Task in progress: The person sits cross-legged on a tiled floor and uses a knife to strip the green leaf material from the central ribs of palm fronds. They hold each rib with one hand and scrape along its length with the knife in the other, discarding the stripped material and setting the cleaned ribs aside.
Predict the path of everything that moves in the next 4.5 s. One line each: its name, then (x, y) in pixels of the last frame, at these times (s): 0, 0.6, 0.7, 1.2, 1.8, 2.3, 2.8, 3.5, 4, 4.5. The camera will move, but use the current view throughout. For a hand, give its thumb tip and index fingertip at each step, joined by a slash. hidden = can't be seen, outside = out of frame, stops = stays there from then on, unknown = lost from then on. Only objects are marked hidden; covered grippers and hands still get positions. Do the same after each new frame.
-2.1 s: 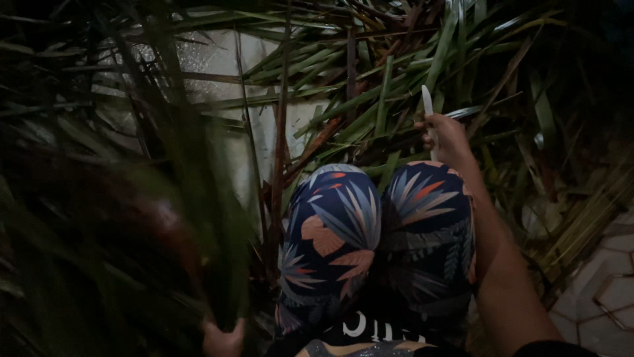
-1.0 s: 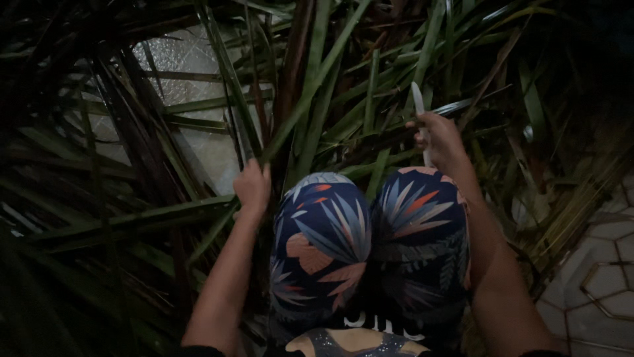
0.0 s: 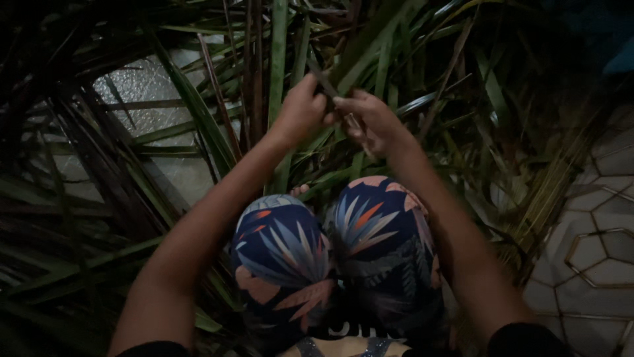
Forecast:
small white-handled knife: (340, 107) (345, 102) (351, 106) (345, 116) (347, 118) (383, 98) (359, 115) (367, 119) (359, 119) (414, 103)
long green palm leaflet with rib: (365, 48) (378, 48) (381, 49) (382, 48) (393, 52) (381, 49) (383, 56) (381, 59) (393, 55) (410, 65)
left hand: (333, 92)/(335, 87) (346, 111)/(342, 104) (345, 112)/(343, 107) (339, 117)/(345, 113) (342, 125)/(343, 120) (340, 123)/(342, 124) (348, 121)/(347, 121) (332, 127)/(329, 133) (331, 132)/(330, 115) (315, 135)/(304, 141)
right hand: (336, 94)/(339, 111) (340, 103)/(351, 115) (346, 100)/(353, 114) (341, 115)/(349, 118) (350, 122)/(358, 125) (378, 97)/(381, 88) (363, 113)/(364, 122) (361, 116)/(364, 129) (358, 112)/(355, 110) (411, 92)/(414, 97)

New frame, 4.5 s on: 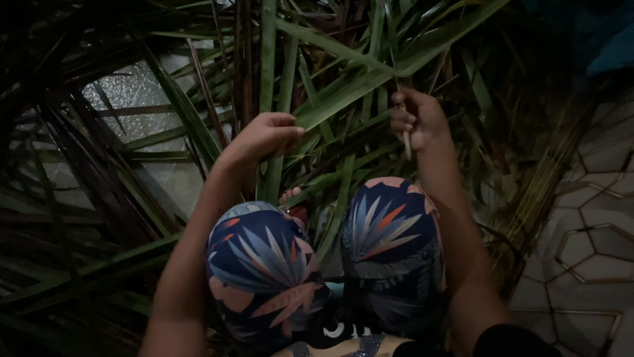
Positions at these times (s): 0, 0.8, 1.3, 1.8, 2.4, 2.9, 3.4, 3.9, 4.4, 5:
small white-handled knife: (401, 104) (363, 124) (377, 120) (360, 129) (351, 130) (349, 126) (389, 118) (399, 118) (457, 109) (394, 112)
long green palm leaflet with rib: (396, 67) (378, 64) (383, 64) (362, 67) (359, 70) (362, 66) (388, 76) (396, 83) (386, 94) (382, 98)
left hand: (304, 137)/(293, 144) (307, 130)/(299, 136) (296, 139)/(312, 123) (317, 129)/(328, 125) (324, 125)/(326, 129) (323, 130)/(325, 122) (322, 145)/(321, 125) (326, 144)/(323, 140) (262, 141)/(263, 136) (338, 139)/(327, 140)
right hand: (399, 93)/(402, 99) (356, 118)/(355, 121) (370, 103)/(372, 119) (349, 117)/(355, 129) (344, 124)/(339, 121) (346, 119)/(344, 118) (384, 103)/(378, 94) (395, 99)/(391, 97) (451, 89)/(451, 96) (388, 85)/(388, 99)

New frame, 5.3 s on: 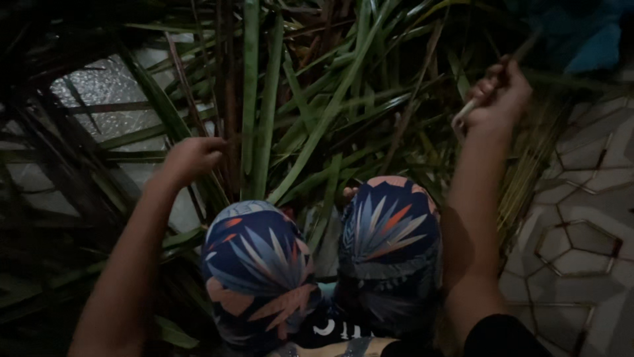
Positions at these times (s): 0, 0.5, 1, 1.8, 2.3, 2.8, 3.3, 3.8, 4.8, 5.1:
small white-handled knife: (493, 81) (349, 109) (332, 113) (330, 117) (333, 124) (354, 119) (340, 127) (368, 108) (346, 121) (394, 103)
long green palm leaflet with rib: (381, 99) (370, 69) (361, 72) (347, 63) (329, 65) (343, 71) (344, 70) (363, 67) (359, 65) (377, 65)
left hand: (228, 158)/(235, 149) (320, 112)/(329, 79) (304, 116)/(311, 93) (310, 112)/(310, 91) (312, 102)/(321, 113) (307, 112)/(306, 115) (305, 111)/(305, 95) (304, 117)/(305, 97) (298, 108)/(304, 104) (290, 115)/(295, 111)
right hand: (506, 58)/(498, 57) (346, 86)/(343, 101) (330, 106)/(332, 114) (324, 102)/(324, 90) (326, 112)/(322, 94) (344, 100)/(337, 91) (331, 115)/(322, 111) (361, 87)/(361, 101) (339, 106)/(342, 121) (389, 78)/(396, 95)

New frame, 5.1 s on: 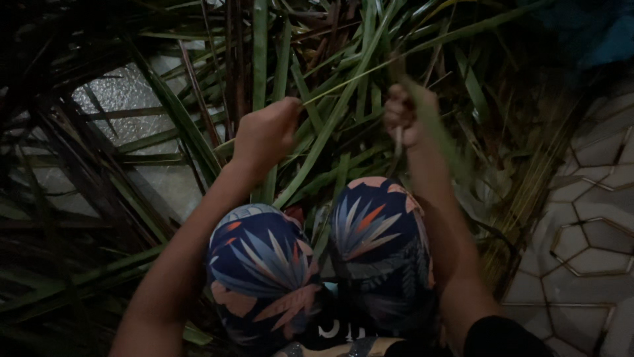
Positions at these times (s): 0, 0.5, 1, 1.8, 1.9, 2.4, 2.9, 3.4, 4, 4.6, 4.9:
small white-handled knife: (399, 102) (373, 117) (348, 121) (386, 113) (382, 117) (380, 119) (352, 128) (397, 110) (374, 118) (378, 119) (354, 122)
long green palm leaflet with rib: (381, 65) (373, 75) (365, 77) (373, 81) (374, 76) (368, 80) (352, 78) (363, 73) (357, 74) (357, 76) (346, 81)
left hand: (297, 116)/(302, 112) (298, 123)/(303, 120) (304, 121)/(316, 113) (301, 128)/(310, 121) (300, 129)/(306, 120) (307, 122)/(312, 117) (312, 115)/(317, 105) (297, 111)/(301, 109) (301, 114)/(305, 111) (307, 111)/(309, 110) (317, 110)/(320, 106)
right hand: (393, 78)/(401, 94) (369, 108)/(373, 115) (345, 117)/(342, 114) (380, 97)/(379, 106) (377, 97)/(377, 107) (368, 97)/(367, 114) (346, 112)/(344, 128) (396, 80)/(392, 78) (371, 95)/(360, 85) (369, 92)/(361, 81) (350, 108)/(354, 123)

